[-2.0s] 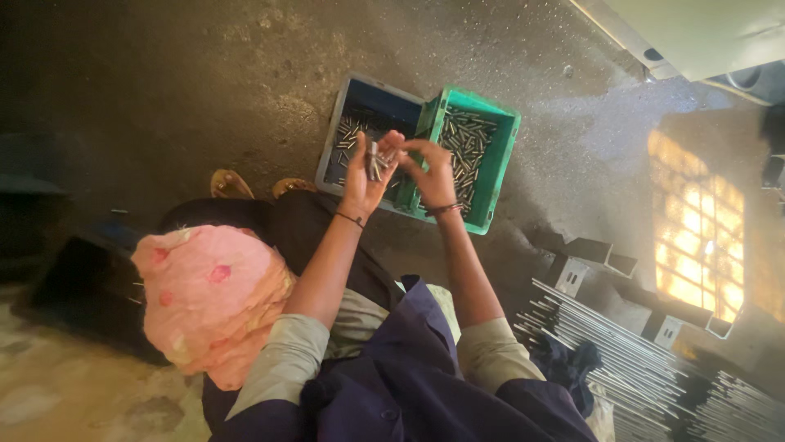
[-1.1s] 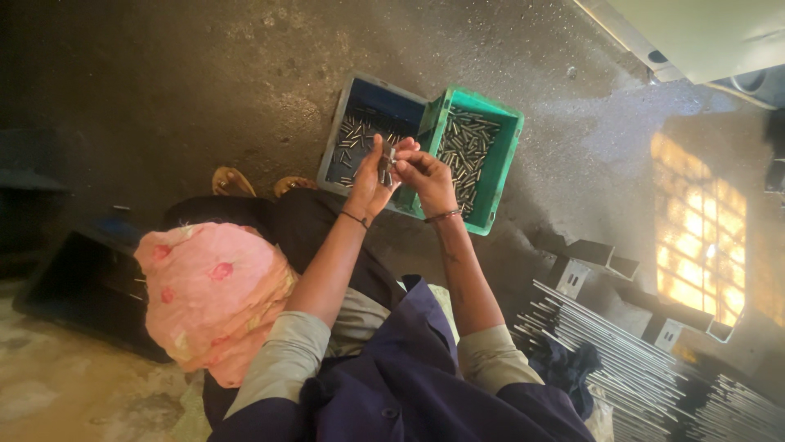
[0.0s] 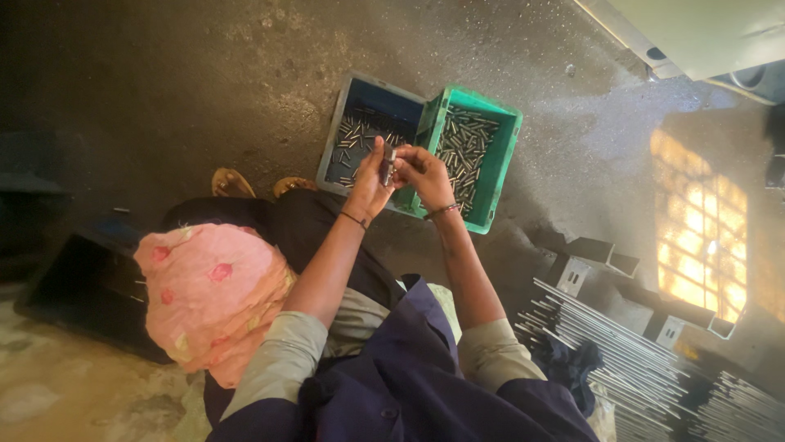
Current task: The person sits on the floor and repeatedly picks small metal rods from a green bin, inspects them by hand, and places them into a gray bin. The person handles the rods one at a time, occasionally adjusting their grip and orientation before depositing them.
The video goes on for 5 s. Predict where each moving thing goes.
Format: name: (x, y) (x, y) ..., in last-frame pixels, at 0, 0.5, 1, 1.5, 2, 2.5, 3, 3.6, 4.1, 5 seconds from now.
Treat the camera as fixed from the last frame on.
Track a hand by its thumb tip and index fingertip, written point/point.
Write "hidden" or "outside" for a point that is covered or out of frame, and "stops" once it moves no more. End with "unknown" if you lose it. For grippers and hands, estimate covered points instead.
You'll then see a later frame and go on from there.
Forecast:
handful of small metal rods: hidden hidden hidden hidden hidden hidden (433, 196) (483, 180) (437, 172) (390, 189)
left hand: (375, 140)/(405, 149) (375, 142)/(408, 152) (371, 140)/(403, 148) (377, 145)/(405, 152) (368, 142)/(381, 154) (376, 145)/(392, 153) (371, 144)/(387, 150) (372, 142)/(388, 153) (381, 153)/(397, 157) (384, 159)/(397, 172)
right hand: (399, 162)/(395, 154) (386, 176)/(394, 176) (405, 167)/(402, 152) (400, 162)/(399, 156) (446, 137)/(457, 126) (439, 160)/(456, 144) (421, 202)/(431, 186) (497, 172)/(491, 173) (463, 158)/(448, 162) (409, 173)/(408, 170)

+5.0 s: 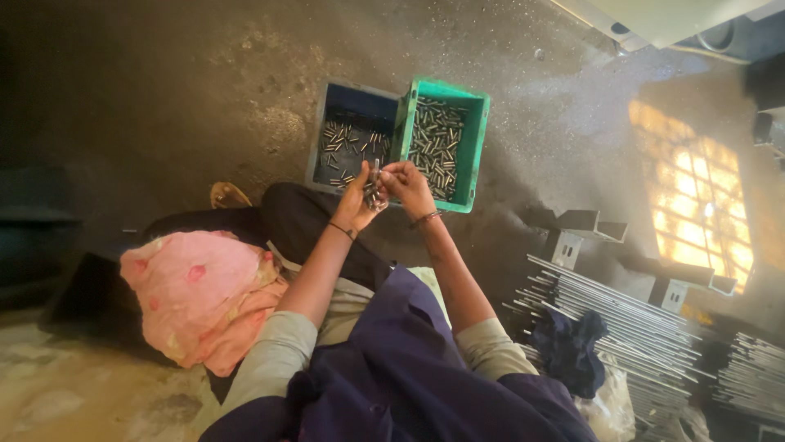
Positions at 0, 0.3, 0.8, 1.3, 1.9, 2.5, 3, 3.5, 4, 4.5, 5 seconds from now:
right hand: (387, 175)/(387, 171) (391, 174)/(388, 172) (397, 181)/(388, 183) (391, 179)/(385, 184) (370, 204)/(378, 190) (393, 184)/(392, 178) (390, 181)/(385, 176) (396, 180)/(384, 188) (368, 197)/(374, 188) (407, 182)/(398, 174) (407, 204)/(402, 197)

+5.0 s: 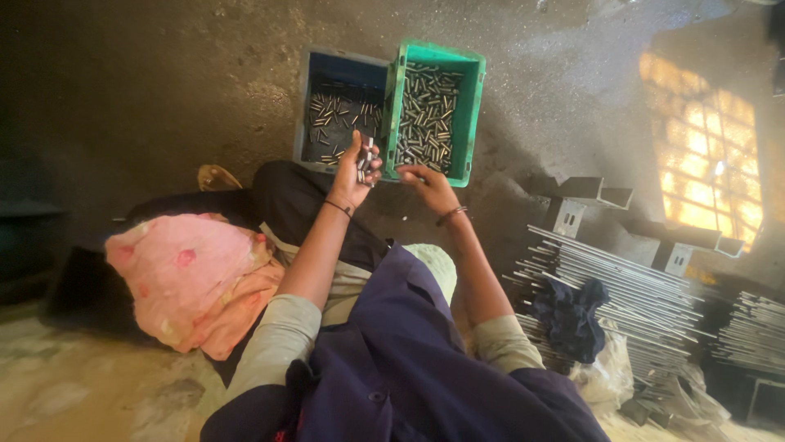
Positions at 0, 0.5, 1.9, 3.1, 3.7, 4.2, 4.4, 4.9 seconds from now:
small metal gauge block: (367, 145) (363, 142) (360, 139) (367, 144) (370, 143) (376, 148) (381, 144) (353, 134)
left hand: (352, 134)/(364, 149) (348, 136)/(363, 146) (347, 132)/(359, 145) (357, 136)/(369, 158) (357, 135)/(372, 148) (364, 138)/(382, 153) (366, 135)/(383, 148) (339, 128)/(356, 142)
right hand: (404, 174)/(399, 167) (361, 169)/(372, 158) (400, 150)/(391, 152) (407, 153)/(398, 149) (396, 159)/(395, 157) (389, 156)/(385, 152) (398, 148)/(388, 150) (402, 144)/(387, 159)

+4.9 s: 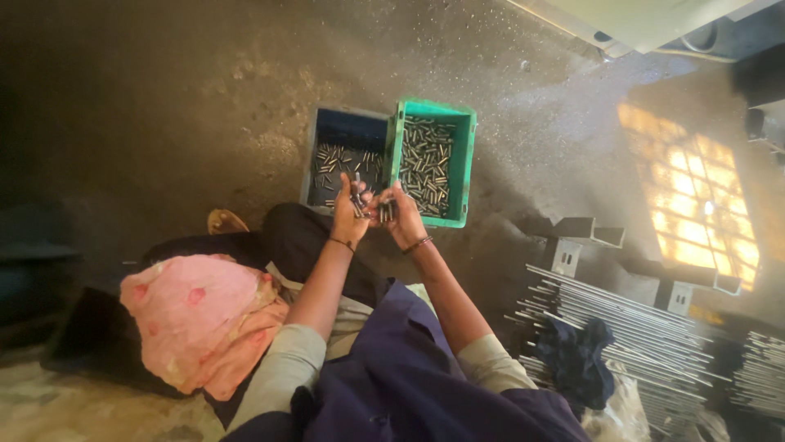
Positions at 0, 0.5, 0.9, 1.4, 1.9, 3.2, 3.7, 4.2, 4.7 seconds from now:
small metal gauge block: (355, 182) (358, 183) (371, 188) stops
left hand: (342, 176)/(358, 188) (343, 177)/(359, 185) (360, 179)/(373, 190) (356, 183)/(382, 186) (358, 182)/(372, 194) (359, 180)/(386, 183) (356, 181)/(377, 190) (359, 180)/(372, 190) (356, 177)/(381, 184)
right hand: (399, 189)/(385, 203) (376, 201)/(374, 192) (379, 193)/(378, 187) (373, 211)/(379, 204) (377, 203)/(381, 197) (378, 194)/(380, 192) (391, 187)/(387, 188) (380, 194)/(376, 188) (375, 197)/(372, 192)

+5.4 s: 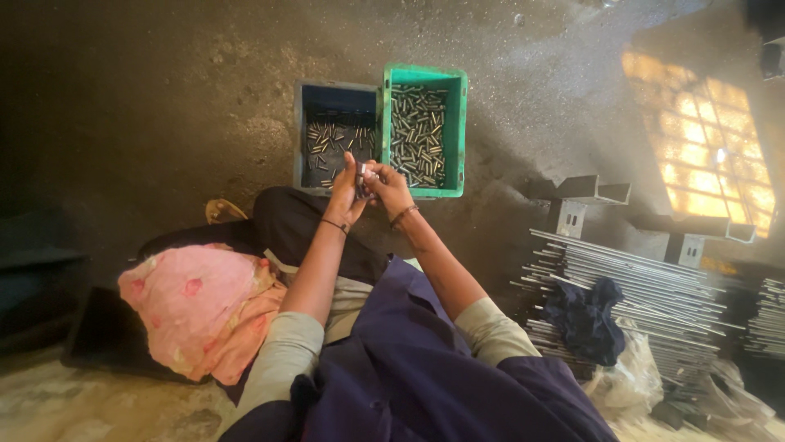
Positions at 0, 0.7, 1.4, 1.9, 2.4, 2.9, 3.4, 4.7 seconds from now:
right hand: (368, 174)/(364, 172) (361, 184)/(363, 175) (364, 168)/(361, 169) (360, 188)/(362, 176) (366, 170)/(361, 166) (381, 155)/(372, 165) (372, 165)/(366, 162) (365, 169)/(363, 161)

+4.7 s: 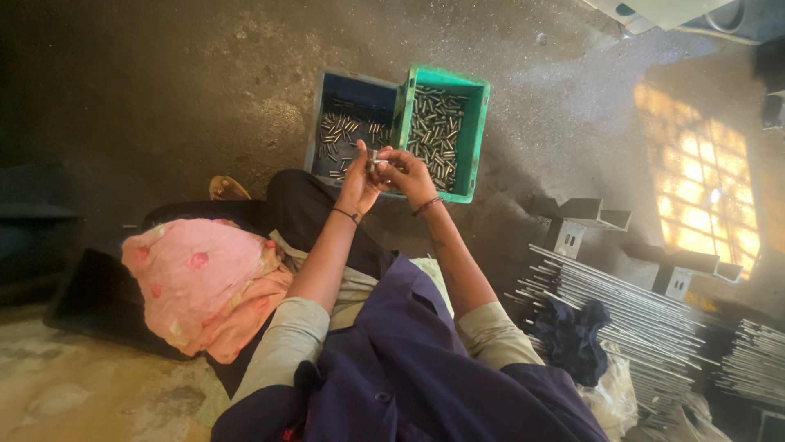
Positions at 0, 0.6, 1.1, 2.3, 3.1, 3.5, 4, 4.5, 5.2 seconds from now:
small metal gauge block: (372, 156) (374, 159) (366, 159) (373, 154) (357, 155) (355, 152) (360, 146) (363, 146) (368, 141)
handful of small metal rods: hidden hidden hidden hidden hidden hidden hidden (425, 163) (448, 149)
left hand: (356, 146)/(386, 151) (362, 145)/(390, 155) (352, 145)/(379, 153) (363, 149)/(378, 146) (342, 149)/(357, 155) (342, 147)/(358, 152) (348, 141)/(363, 147) (348, 141)/(362, 148) (355, 144)/(374, 147)
right hand: (382, 165)/(380, 158) (388, 161)/(380, 162) (402, 157)/(389, 162) (386, 168)/(382, 162) (401, 148)/(396, 142) (410, 179)/(427, 140) (411, 184)/(422, 160) (413, 167)/(423, 157) (464, 135)/(455, 137)

